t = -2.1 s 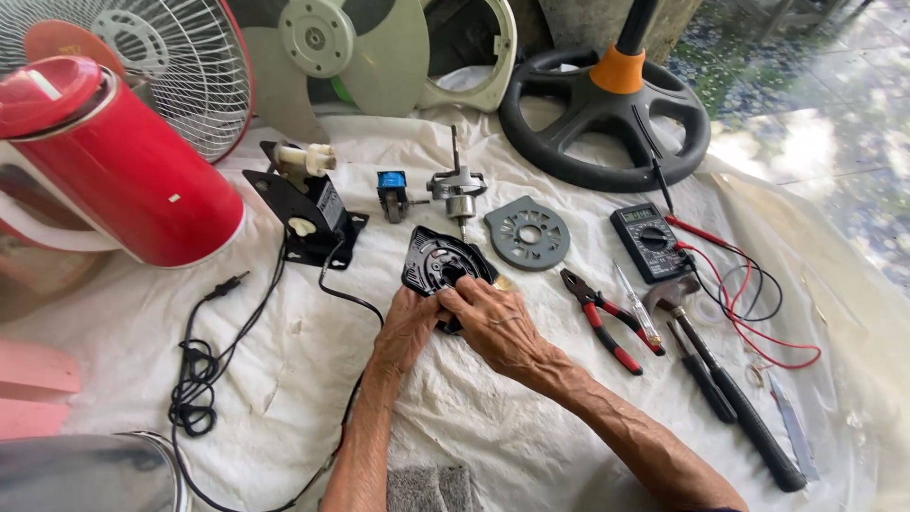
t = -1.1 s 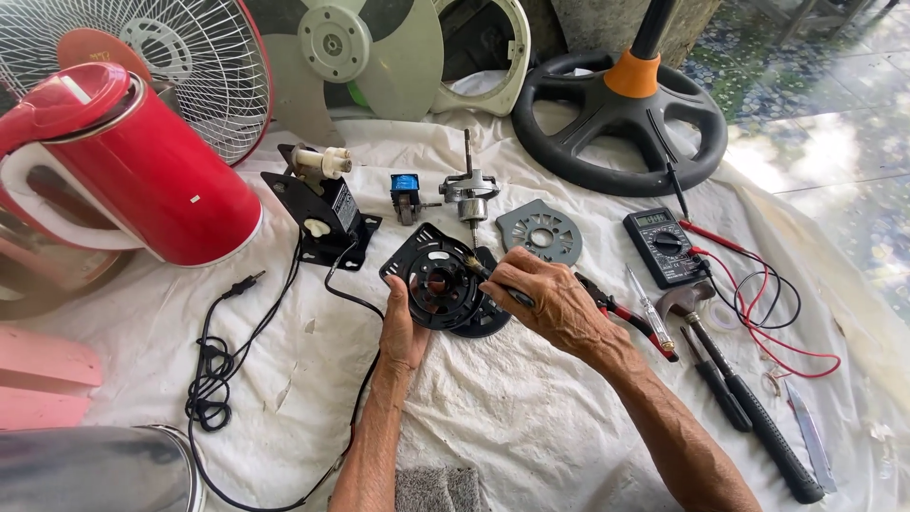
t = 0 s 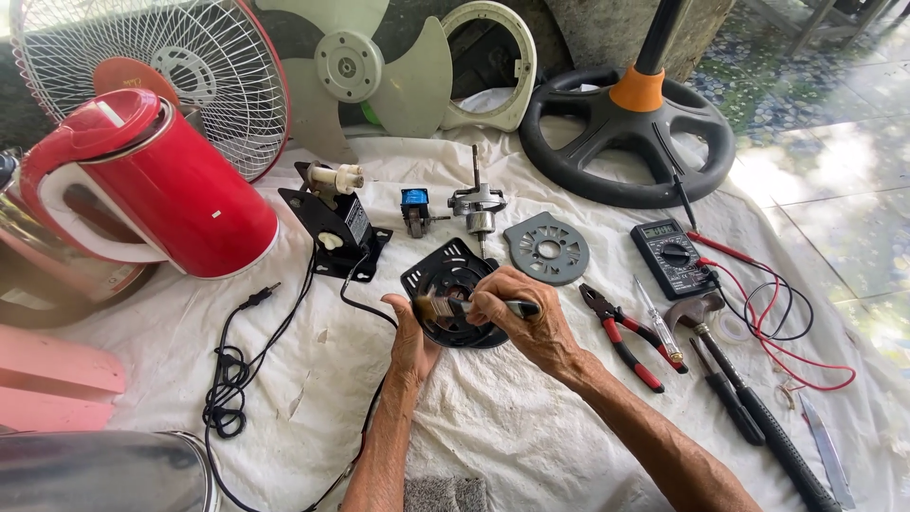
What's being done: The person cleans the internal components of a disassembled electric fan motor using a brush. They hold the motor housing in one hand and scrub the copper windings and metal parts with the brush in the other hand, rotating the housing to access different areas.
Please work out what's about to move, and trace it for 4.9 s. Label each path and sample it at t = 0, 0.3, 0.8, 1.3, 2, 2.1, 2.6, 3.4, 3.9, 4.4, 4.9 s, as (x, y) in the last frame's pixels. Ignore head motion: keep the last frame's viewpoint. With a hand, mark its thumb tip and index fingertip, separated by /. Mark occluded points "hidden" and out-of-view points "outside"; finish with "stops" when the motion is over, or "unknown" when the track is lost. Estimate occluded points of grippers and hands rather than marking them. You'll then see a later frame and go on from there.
black motor housing with copper windings: (454, 296) (458, 299) (458, 299) (451, 294) (438, 285) stops
small black-handled paintbrush: (478, 309) (483, 297) (468, 308) (495, 281) (508, 318) (509, 320) (503, 326) stops
left hand: (387, 295)/(443, 272) (395, 297)/(454, 270) (388, 293)/(449, 269) (387, 284)/(449, 267) (382, 291)/(399, 276) (382, 291)/(405, 275) (384, 288)/(417, 269) stops
right hand: (477, 293)/(473, 316) (487, 290)/(481, 305) (463, 315)/(462, 322) (487, 291)/(484, 292) (512, 355)/(498, 348) (511, 355)/(498, 350) (518, 364)/(495, 357) (511, 366)/(493, 355) (512, 362)/(495, 357) (511, 367)/(493, 357) (520, 366)/(494, 357)

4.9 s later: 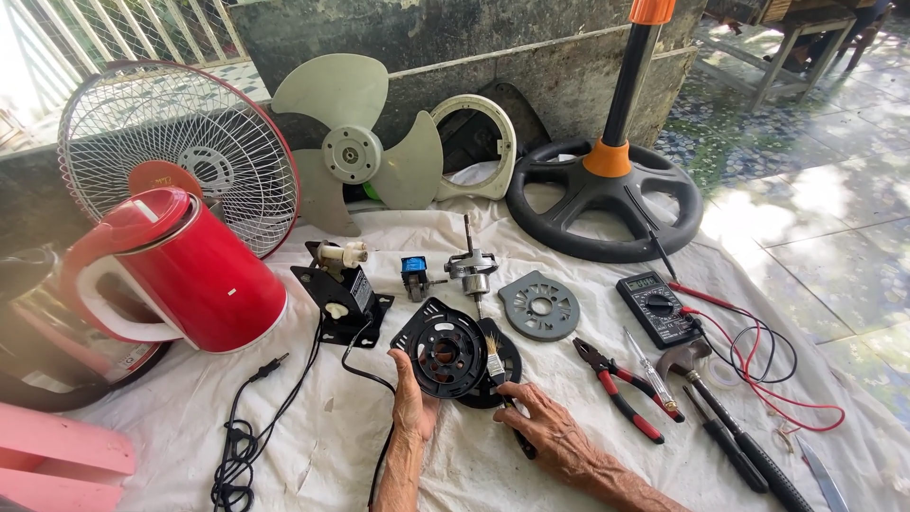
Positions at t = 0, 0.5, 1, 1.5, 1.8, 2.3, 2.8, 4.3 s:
small black-handled paintbrush: (505, 390) (506, 389) (506, 353) (490, 344) (490, 363) (473, 401) (469, 396) (469, 350)
right hand: (524, 426)/(498, 418) (521, 419)/(496, 412) (502, 363)/(496, 361) (479, 351)/(486, 353) (470, 367)/(485, 374) (452, 402)/(471, 404) (452, 402)/(465, 407) (470, 350)/(458, 351)

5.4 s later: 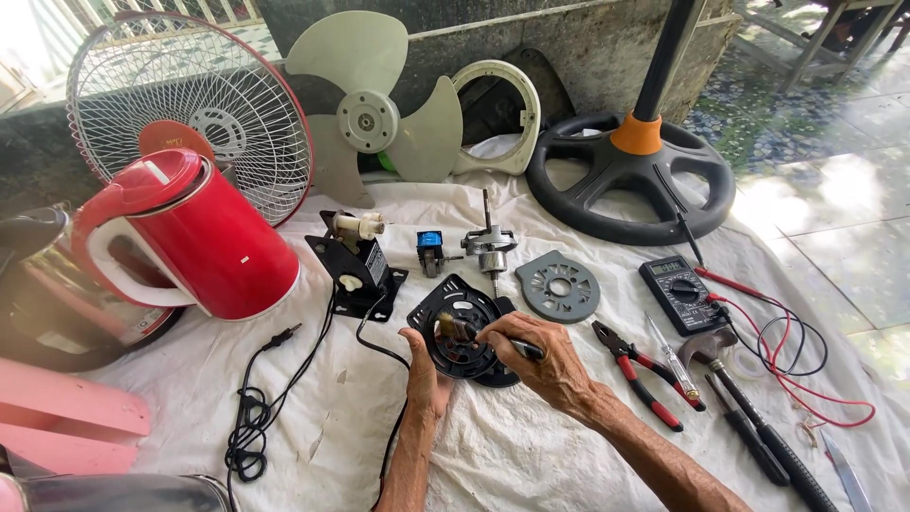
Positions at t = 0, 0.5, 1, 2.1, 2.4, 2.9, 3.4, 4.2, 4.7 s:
small black-handled paintbrush: (491, 340) (508, 321) (509, 321) (499, 352) (504, 339) (489, 367) (517, 321) (488, 335) (496, 327)
left hand: (400, 328)/(440, 310) (402, 324)/(437, 307) (404, 323)/(452, 307) (398, 332)/(423, 314) (394, 331)/(421, 311) (392, 328)/(426, 308) (398, 330)/(435, 310) (413, 329)/(455, 310) (409, 331)/(453, 311)
right hand: (491, 328)/(478, 334) (508, 317)/(499, 320) (510, 327)/(498, 324) (492, 357)/(492, 363) (501, 341)/(494, 343) (488, 376)/(481, 375) (513, 327)/(506, 323) (490, 355)/(470, 346) (493, 344)/(480, 332)

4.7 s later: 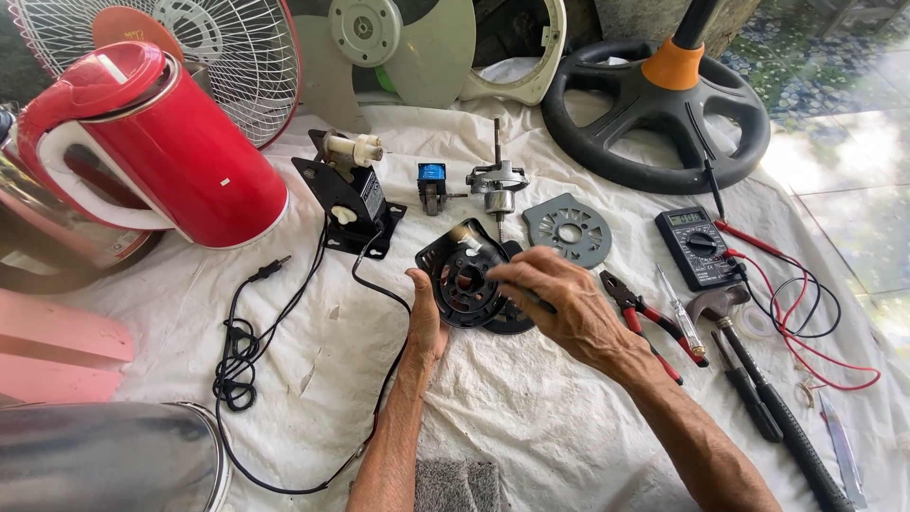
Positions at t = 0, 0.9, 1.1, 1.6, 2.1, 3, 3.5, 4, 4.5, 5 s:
small black-handled paintbrush: (506, 273) (494, 272) (489, 283) (498, 273) (529, 295) (534, 307) (526, 307) stops
left hand: (408, 271)/(455, 253) (398, 269)/(453, 250) (399, 273)/(451, 256) (397, 273)/(446, 253) (405, 265)/(433, 249) stops
right hand: (502, 290)/(488, 277) (494, 287)/(482, 279) (488, 291)/(472, 285) (497, 283)/(484, 277) (529, 298)/(519, 301) (539, 338)/(526, 320) (535, 342)/(516, 323) (538, 344)/(515, 323) stops

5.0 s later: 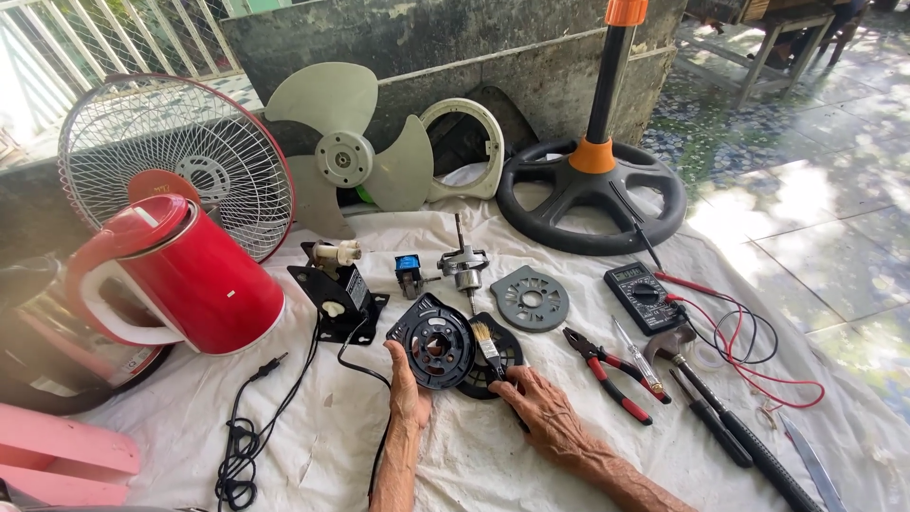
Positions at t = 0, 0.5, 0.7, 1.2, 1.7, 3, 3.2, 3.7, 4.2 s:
small black-handled paintbrush: (499, 371) (499, 370) (500, 369) (506, 371) (493, 352) (471, 365) (468, 360) (484, 341) (505, 368)
left hand: (386, 345)/(413, 326) (386, 345)/(410, 328) (387, 346)/(413, 327) (384, 349)/(412, 327) (389, 346)/(420, 333) (400, 344)/(427, 329) (398, 346)/(424, 332) (402, 348)/(423, 343) (397, 350)/(420, 344)
right hand: (523, 408)/(492, 385) (525, 410)/(493, 384) (521, 406)/(493, 384) (515, 394)/(500, 377) (491, 363)/(483, 359) (465, 369)/(461, 370) (459, 364)/(459, 364) (481, 354)/(474, 350) (499, 370)/(492, 367)

